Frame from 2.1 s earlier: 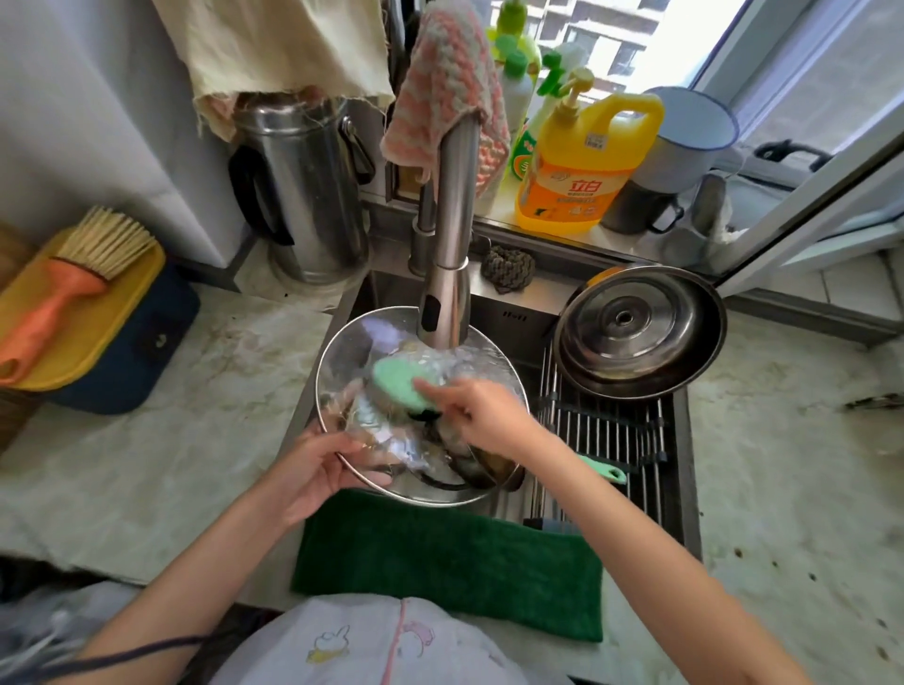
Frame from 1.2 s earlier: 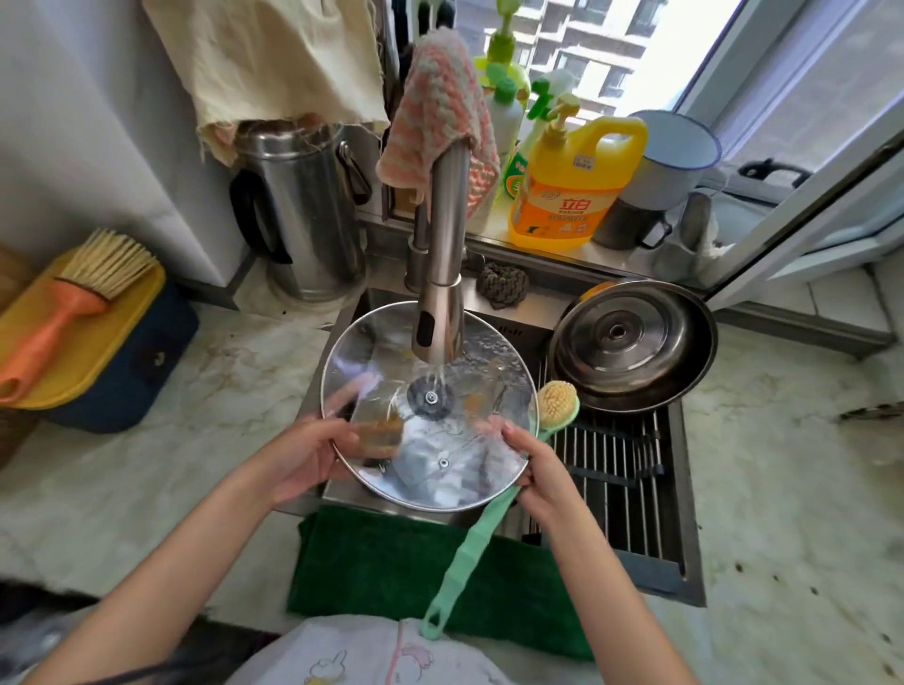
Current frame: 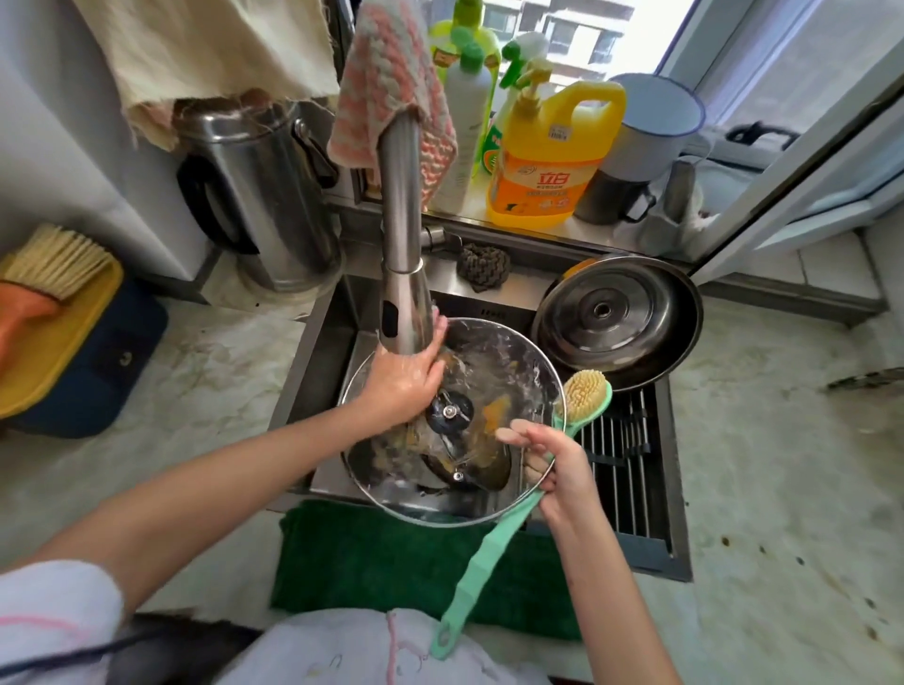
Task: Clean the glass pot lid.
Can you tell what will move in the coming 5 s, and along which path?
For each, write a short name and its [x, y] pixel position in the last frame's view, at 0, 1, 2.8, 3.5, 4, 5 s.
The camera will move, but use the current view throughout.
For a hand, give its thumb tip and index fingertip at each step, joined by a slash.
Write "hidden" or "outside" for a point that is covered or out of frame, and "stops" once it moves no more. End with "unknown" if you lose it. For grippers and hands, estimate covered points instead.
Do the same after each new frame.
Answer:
glass pot lid with black knob: [453, 419] [455, 412] [433, 385] [474, 396] [507, 410] [420, 452]
green long-handled dish brush: [520, 511] [518, 505] [472, 483] [544, 476] [610, 410] [479, 410]
left hand: [441, 358]/[437, 312] [439, 364]/[438, 320] [465, 359]/[458, 320] [381, 443]/[455, 413] [474, 383]/[493, 367] [386, 465]/[394, 399]
right hand: [523, 432]/[508, 428] [536, 410]/[513, 419] [504, 400]/[486, 405] [548, 378]/[532, 389] [589, 319]/[571, 332] [439, 393]/[422, 371]

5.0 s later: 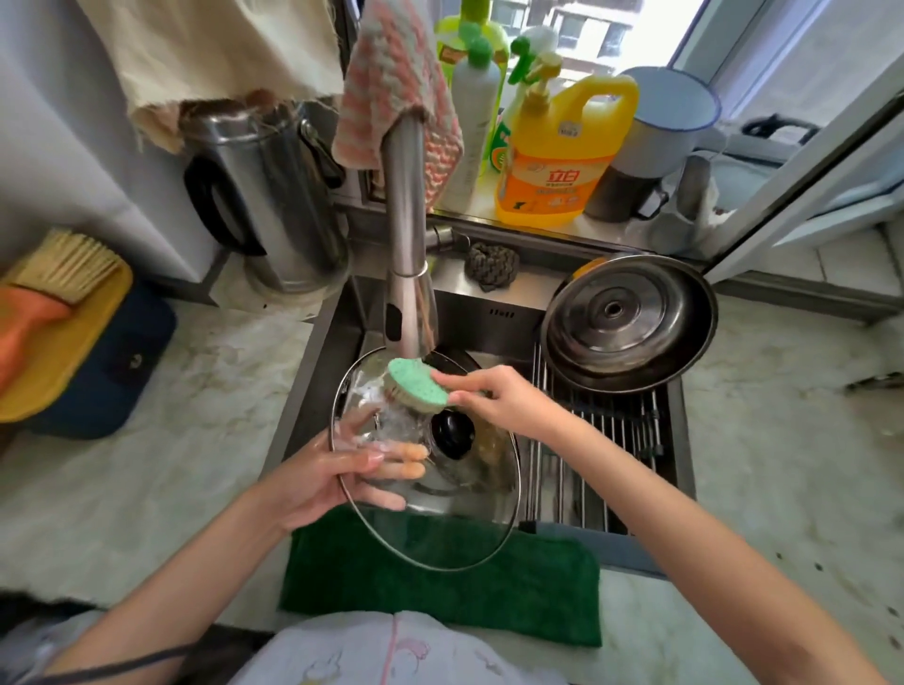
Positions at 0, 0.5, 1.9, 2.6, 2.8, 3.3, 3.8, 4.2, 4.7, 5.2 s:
glass pot lid with black knob: [428, 456] [410, 446] [430, 444] [385, 412] [387, 407] [380, 400] [377, 393] [412, 418] [393, 406] [377, 381]
green long-handled dish brush: [487, 412] [510, 409] [537, 385] [509, 408] [503, 410] [482, 452] [477, 466] [482, 470] [532, 442] [494, 459]
left hand: [393, 470]/[402, 401] [358, 460]/[385, 408] [389, 470]/[401, 393] [334, 436]/[344, 368] [346, 435]/[349, 367] [351, 432]/[342, 358] [381, 409]/[356, 356] [387, 464]/[391, 403] [356, 439]/[355, 368] [349, 412]/[339, 347]
right hand: [447, 395]/[430, 373] [466, 386]/[453, 365] [447, 348]/[436, 335] [475, 379]/[469, 365] [472, 388]/[467, 368] [451, 431]/[443, 407] [440, 452]/[435, 417] [409, 435]/[396, 404] [506, 416]/[504, 396] [462, 435]/[457, 405]

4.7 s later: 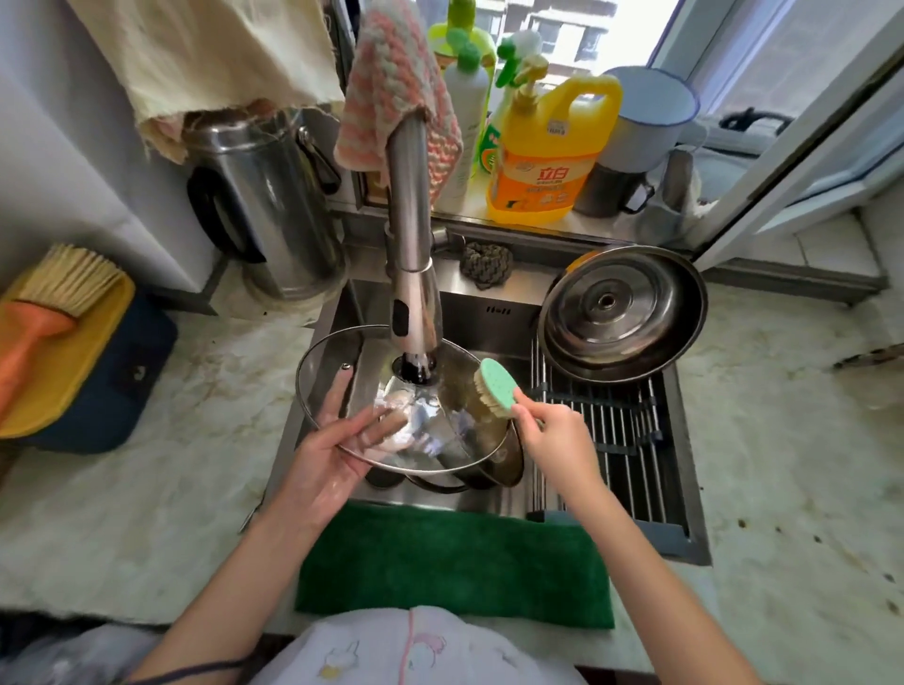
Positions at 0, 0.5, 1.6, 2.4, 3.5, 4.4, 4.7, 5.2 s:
glass pot lid with black knob: [405, 398] [388, 375] [497, 368] [489, 402] [475, 365] [538, 342] [530, 386] [464, 398]
green long-handled dish brush: [540, 431] [504, 447] [531, 474] [574, 485] [516, 478] [637, 412] [604, 432] [567, 436]
left hand: [373, 429]/[365, 364] [364, 404]/[348, 345] [416, 357]/[416, 360] [395, 373]/[401, 376] [435, 359]/[436, 352] [489, 334]/[508, 345] [540, 330]/[549, 382] [432, 455]/[460, 402]
right hand: [513, 406]/[509, 388] [472, 425]/[466, 397] [559, 384]/[541, 370] [572, 385]/[561, 393] [553, 385]/[528, 380] [584, 363]/[573, 366] [556, 425]/[552, 422] [506, 417]/[515, 395]

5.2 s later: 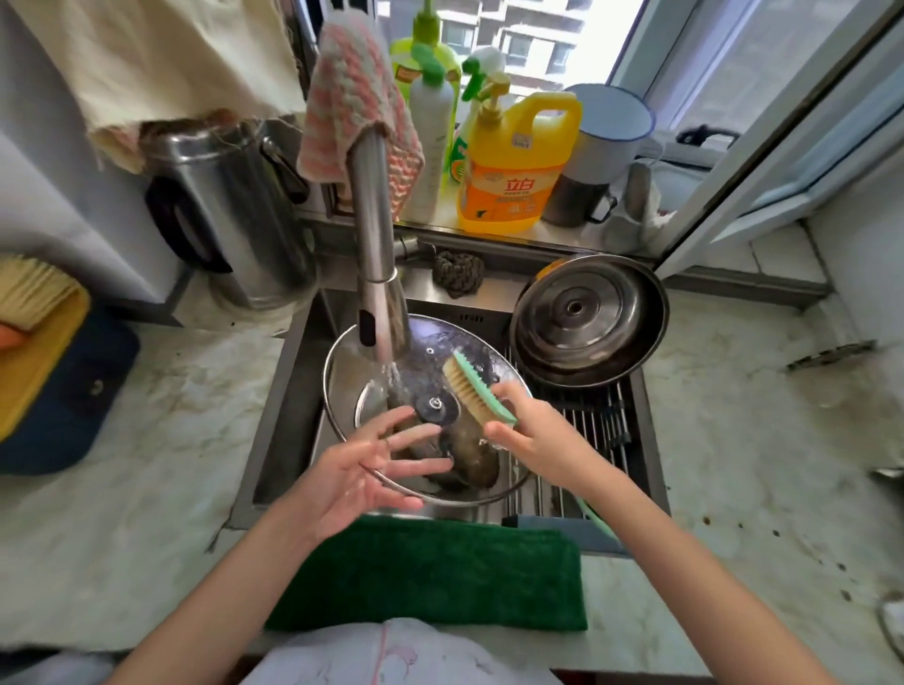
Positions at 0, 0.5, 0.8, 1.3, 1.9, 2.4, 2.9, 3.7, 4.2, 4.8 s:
glass pot lid with black knob: [428, 408] [356, 409] [332, 384] [367, 386] [334, 377] [397, 345] [413, 388] [471, 360] [438, 400] [420, 372]
green long-handled dish brush: [530, 441] [492, 414] [460, 432] [412, 430] [518, 428] [497, 461] [552, 479] [526, 466] [527, 507] [489, 504]
left hand: [396, 467]/[425, 412] [335, 478]/[353, 413] [332, 456]/[301, 411] [345, 464]/[361, 384] [334, 459]/[309, 361] [353, 426]/[365, 343] [371, 440]/[383, 376] [457, 352]/[444, 318] [472, 438]/[497, 399] [350, 333]/[359, 296]
right hand: [470, 425]/[480, 402] [427, 387]/[410, 362] [424, 415]/[409, 387] [367, 417]/[349, 387] [455, 402]/[485, 349] [469, 359]/[446, 365] [485, 414]/[463, 414] [534, 353]/[509, 369] [513, 386]/[486, 407] [468, 413]/[454, 408]

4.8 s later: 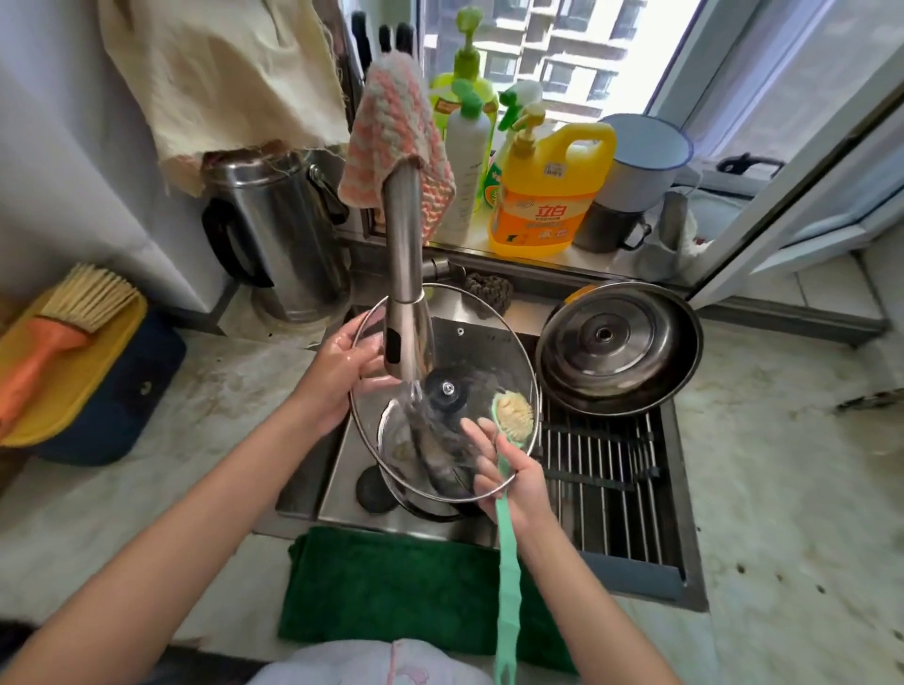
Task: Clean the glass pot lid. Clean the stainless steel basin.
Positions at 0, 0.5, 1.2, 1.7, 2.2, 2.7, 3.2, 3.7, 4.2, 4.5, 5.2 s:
glass pot lid with black knob: [445, 391] [452, 368] [589, 372] [611, 352] stops
green long-handled dish brush: [507, 530] [524, 481] [741, 389] [731, 390] [709, 382] [675, 422] [615, 463] [567, 457] [512, 418] [501, 489] [515, 448]
stainless steel basin: [458, 452] [458, 452] [458, 452] [458, 452] [458, 452] [458, 452] [464, 441] [425, 438] [362, 409] [378, 393] [362, 381]
left hand: [381, 349]/[391, 314] [363, 357]/[373, 353] [514, 408]/[510, 401] [537, 377]/[542, 372] [546, 381]/[547, 379] [546, 384]/[526, 374] [453, 443]/[419, 442] [374, 468]/[383, 454] [306, 461]/[307, 426] [331, 450]/[317, 413] [321, 442]/[304, 394]
right hand: [491, 435]/[477, 429] [512, 383]/[495, 382] [668, 378]/[681, 371] [680, 354]/[700, 359] [677, 350]/[703, 343] [646, 385]/[657, 376] [596, 449]/[604, 409] [545, 450]/[536, 409] [450, 410]/[432, 394] [432, 472]/[407, 473] [447, 433]/[432, 429]

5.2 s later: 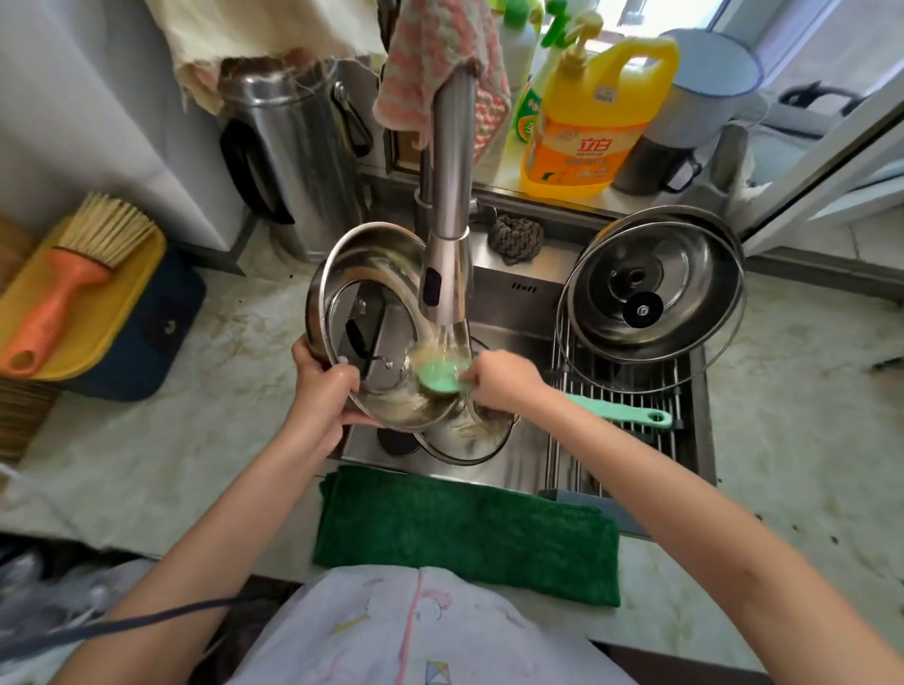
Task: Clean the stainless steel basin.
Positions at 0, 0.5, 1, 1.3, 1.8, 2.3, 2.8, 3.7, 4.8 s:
green long-handled dish brush: [544, 398] [565, 414] [507, 365] [504, 379] [543, 371] [537, 338] [504, 416] [597, 369] [572, 354]
stainless steel basin: [388, 326] [396, 341] [439, 381] [446, 393] [420, 356] [430, 356] [424, 333] [412, 315] [411, 355]
left hand: [353, 385]/[333, 338] [344, 402]/[338, 361] [364, 428]/[393, 413] [382, 439]/[404, 426] [357, 419]/[376, 405] [369, 424]/[391, 411] [372, 409]/[391, 378] [371, 394]/[339, 324] [364, 415]/[346, 346]
right hand: [475, 381]/[459, 376] [476, 408]/[458, 407] [455, 342]/[436, 339] [450, 364]/[426, 360] [484, 403]/[477, 411] [488, 324]/[463, 300] [427, 409]/[403, 402] [500, 352]/[502, 346] [504, 349]/[483, 334]

